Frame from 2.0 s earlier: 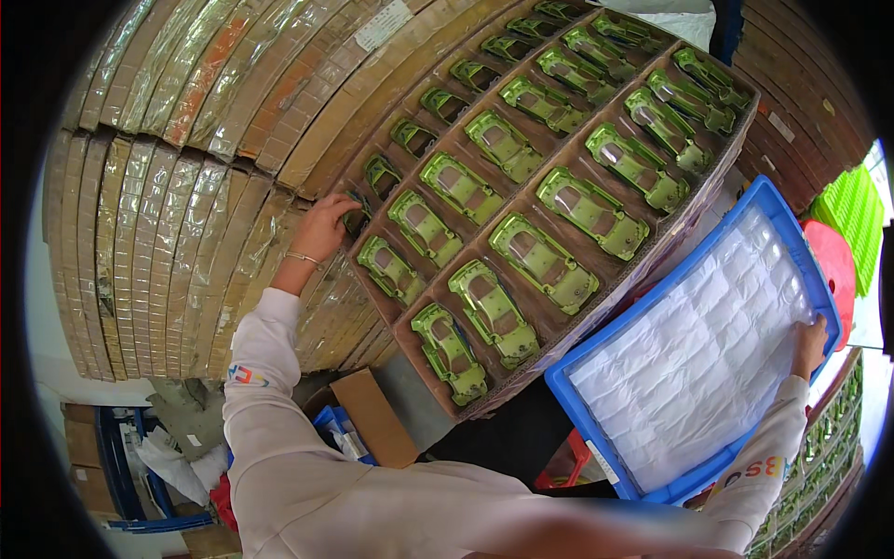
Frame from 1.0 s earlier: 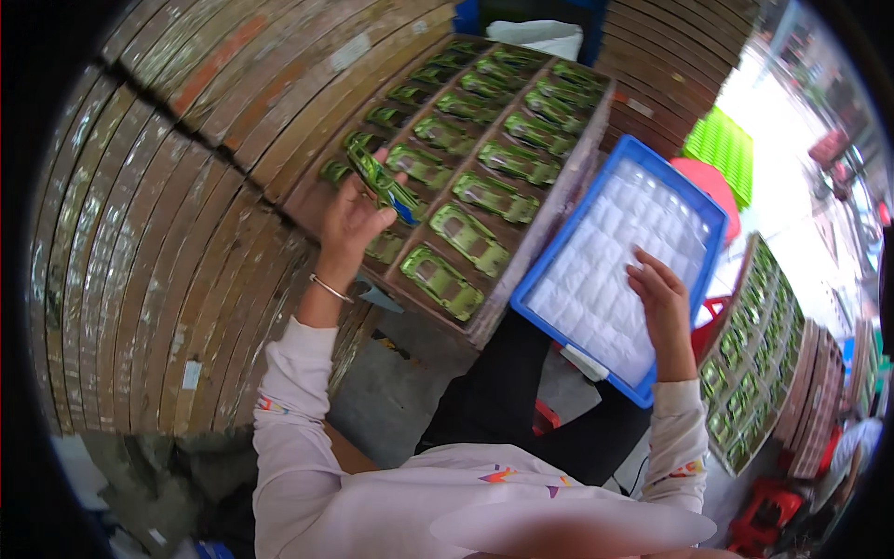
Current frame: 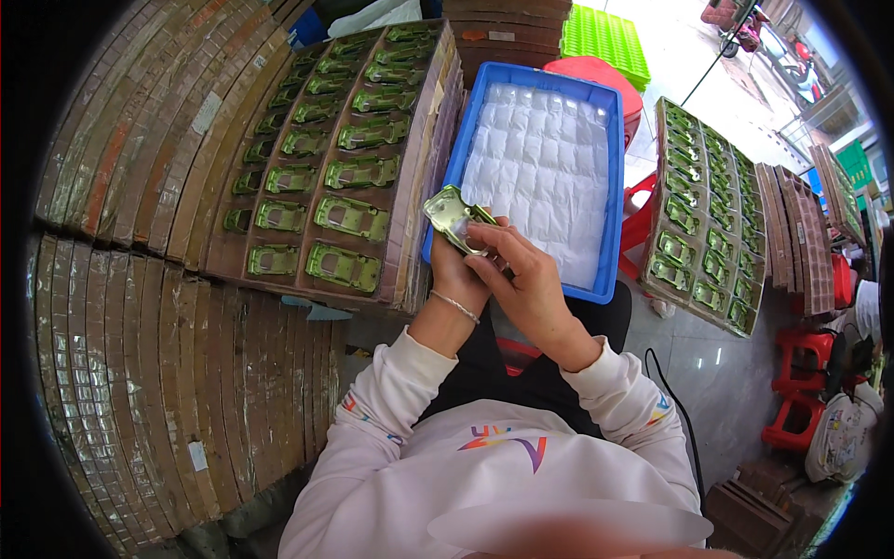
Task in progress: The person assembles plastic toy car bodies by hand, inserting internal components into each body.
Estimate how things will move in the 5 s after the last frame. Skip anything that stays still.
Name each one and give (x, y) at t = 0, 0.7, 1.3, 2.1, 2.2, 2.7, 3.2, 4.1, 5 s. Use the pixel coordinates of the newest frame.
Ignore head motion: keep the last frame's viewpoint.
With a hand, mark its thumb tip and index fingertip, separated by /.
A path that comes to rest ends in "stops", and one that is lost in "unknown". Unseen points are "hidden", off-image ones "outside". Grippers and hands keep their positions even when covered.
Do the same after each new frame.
green toy car body: (462, 226) (467, 230) (477, 234) (493, 238) (491, 236) (480, 197) (477, 208) (468, 205) (261, 204)
clear plastic window insert: (472, 232) (470, 241) (481, 245) (491, 247) (489, 245) (475, 210) (475, 220) (469, 215) hidden
left hand: (447, 212)/(478, 213) (424, 199)/(481, 197) (434, 202)/(494, 204) (457, 200)/(500, 205) (455, 198)/(499, 207) (448, 169)/(487, 171) (474, 215)/(466, 191) (453, 221)/(441, 189) (263, 225)/(257, 207)
right hand: (476, 259)/(475, 233) (500, 280)/(487, 260) (503, 289)/(487, 267) (509, 285)/(494, 265) (517, 283)/(498, 268) (509, 259)/(487, 226) (504, 260)/(506, 224) (469, 214)/(472, 209) (399, 234)/(393, 178)

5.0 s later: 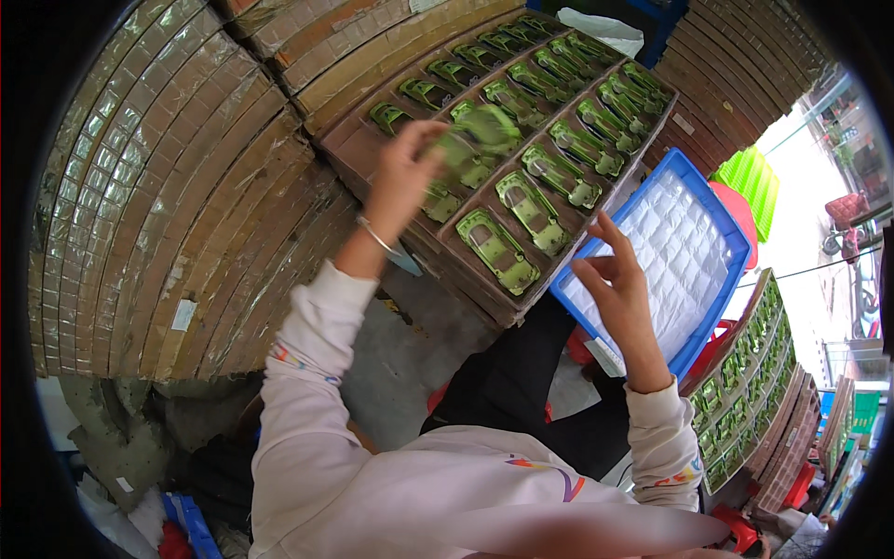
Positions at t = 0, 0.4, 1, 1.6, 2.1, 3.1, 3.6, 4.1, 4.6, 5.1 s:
green toy car body: (472, 137) (356, 142) (359, 144) stops
green toy car body: (391, 119) (391, 119) (382, 123) (359, 108) (489, 98) (651, 238) (650, 299) (655, 328) stops
clear plastic window insert: hidden hidden hidden hidden hidden (675, 249) (672, 292) (668, 345) (673, 349) (654, 337)
left hand: (441, 151)/(446, 130) (339, 131)/(352, 125) (358, 131)/(378, 109) (323, 124)/(340, 84) (441, 111)/(458, 101) (625, 222)/(638, 230) (648, 278)/(652, 279) (652, 300)/(659, 305) (647, 277)/(669, 309) (646, 281)/(669, 311)
right hand: (577, 266)/(603, 216) (642, 288)/(643, 266) (662, 286)/(659, 279) (691, 249)/(690, 244) (648, 201)/(655, 196) (689, 246)/(683, 243) (662, 320)/(679, 298) (671, 346)/(666, 351) (672, 387)/(683, 369) (647, 374)/(655, 354)

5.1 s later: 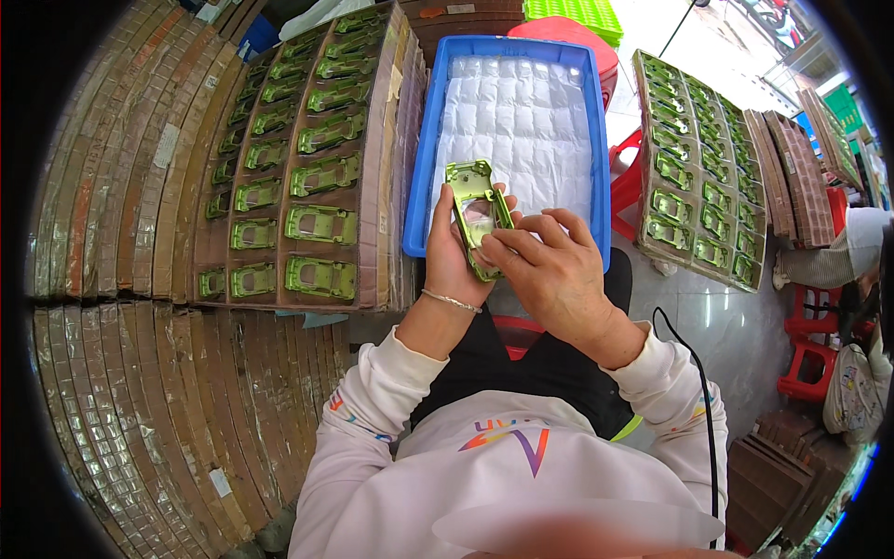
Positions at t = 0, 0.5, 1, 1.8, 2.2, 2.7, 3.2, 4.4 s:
green toy car body: (481, 218) (479, 219) (482, 218) (490, 212) (473, 216) (475, 261) (464, 237) (481, 217)
clear plastic window insert: (481, 231) (481, 232) (484, 230) (489, 222) (477, 223) (477, 268) (467, 251) (481, 225)
left hand: (442, 186)/(498, 187) (443, 190)/(496, 185) (445, 188)/(500, 181) (458, 182)/(503, 183) (451, 189)/(491, 192) (451, 233)/(482, 238) (459, 229)/(472, 222) (469, 231)/(466, 205)
right hand: (509, 269)/(495, 246) (505, 269)/(493, 247) (507, 269)/(494, 244) (510, 263)/(494, 246) (497, 265)/(497, 263) (491, 309)/(476, 281) (491, 279)/(474, 265) (487, 236)/(485, 220)

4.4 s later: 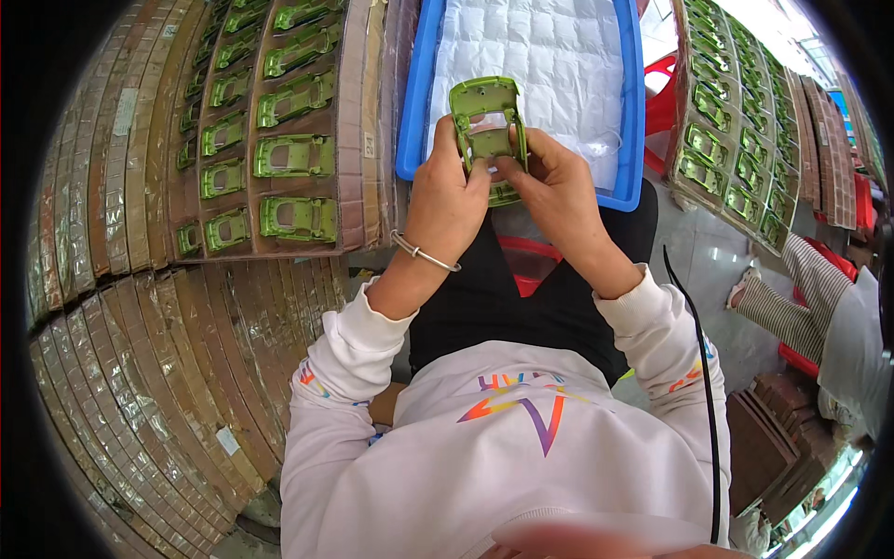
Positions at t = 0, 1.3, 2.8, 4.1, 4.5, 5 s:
green toy car body: (490, 137) (485, 121) (186, 199) (182, 207) stops
green toy car body: (187, 154) (187, 154) (187, 154) (187, 157) (180, 146) (139, 164)
clear plastic window insert: (598, 147) hidden (598, 120) (579, 122) (517, 96) (530, 82)
left hand: (475, 155)/(471, 122) (482, 132)/(465, 116) (178, 189)/(178, 177) (190, 169)/(186, 148) (177, 173)/(169, 166) (138, 184)/(151, 157)
right hand: (497, 161)/(495, 141) (495, 133)/(493, 117) (604, 123)/(599, 115) (588, 124)/(580, 106) (533, 92)/(530, 87) (523, 141)/(523, 92)

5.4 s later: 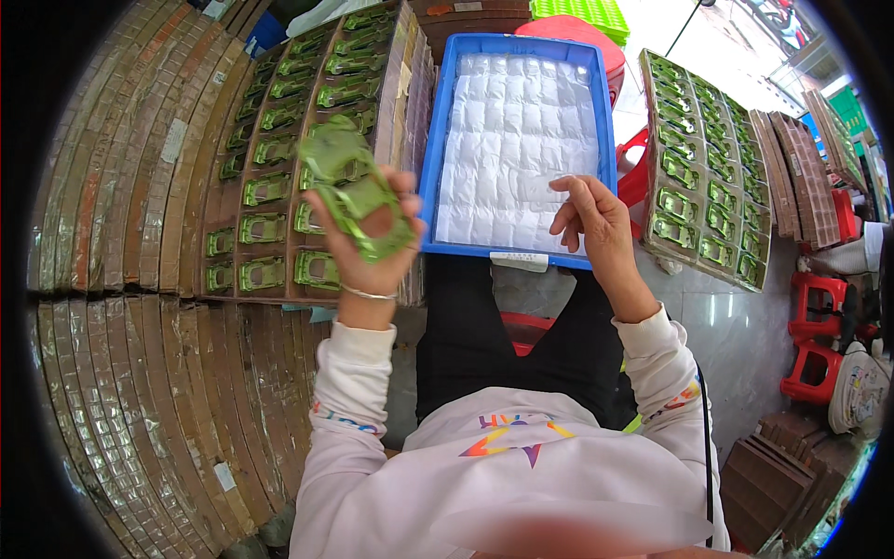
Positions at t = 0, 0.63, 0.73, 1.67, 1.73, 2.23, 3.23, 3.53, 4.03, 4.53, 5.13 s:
green toy car body: (356, 189) (483, 220) (485, 220) (489, 228) (490, 229) (481, 224) (484, 230) (481, 229) (485, 223) (472, 203) (488, 195)
clear plastic window insert: (546, 189) (496, 230) (492, 228) (492, 246) (494, 247) (487, 246) (486, 248) (483, 244) (485, 236) (474, 215) (488, 205)
left hand: (304, 194)/(381, 168) (441, 188)/(505, 186) (444, 189)/(508, 187) (446, 192)/(506, 190) (450, 190)/(509, 190) (443, 186)/(498, 185) (445, 191)/(493, 185) (445, 193)/(492, 188) (451, 190)/(494, 187) (439, 176)/(483, 174) (471, 198)/(466, 172)
right hand: (570, 187)/(549, 191) (537, 248)/(540, 241) (527, 261)/(525, 251) (521, 279)/(511, 265) (522, 280)/(513, 265) (519, 288)/(508, 273) (516, 281)/(504, 268) (509, 277)/(497, 264) (509, 272)/(493, 261) (510, 255)/(479, 236) (481, 206)/(486, 188)

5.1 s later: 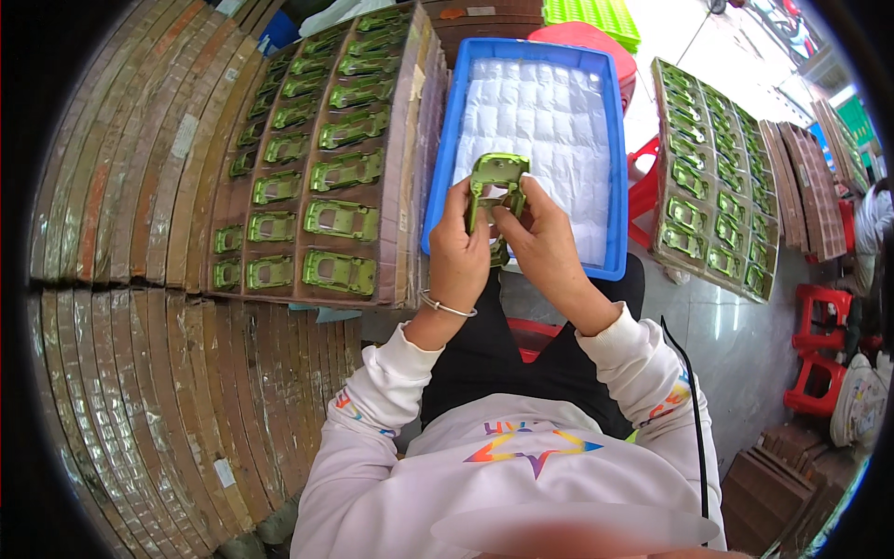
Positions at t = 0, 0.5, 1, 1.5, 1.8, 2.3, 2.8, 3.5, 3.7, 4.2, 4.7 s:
green toy car body: (497, 203) (408, 183) (231, 197) stops
green toy car body: (242, 165) (242, 165) (242, 165) (242, 165) (242, 165) (247, 154) (289, 102) (395, 77) (406, 83) (451, 139) (485, 216)
clear plastic window insert: hidden hidden hidden hidden hidden hidden hidden (563, 80) (562, 69) (547, 116) (503, 204)
left hand: (481, 205)/(475, 178) (395, 193)/(373, 166) (220, 201)/(225, 187) (237, 192)/(247, 175) (228, 193)/(233, 176) (225, 186)/(227, 175) (255, 145)/(249, 139) (335, 133)/(351, 126) (342, 140)/(361, 130) (405, 148)/(438, 143) (475, 201)/(480, 196)
right hand: (490, 213)/(495, 196) (434, 228)/(427, 174) (541, 185)/(533, 163) (539, 168)/(534, 159) (552, 152)/(548, 149) (577, 136)/(575, 129) (519, 95)/(521, 86) (561, 90)/(570, 70) (562, 79)/(568, 65) (550, 106)/(547, 108) (513, 212)/(502, 204)

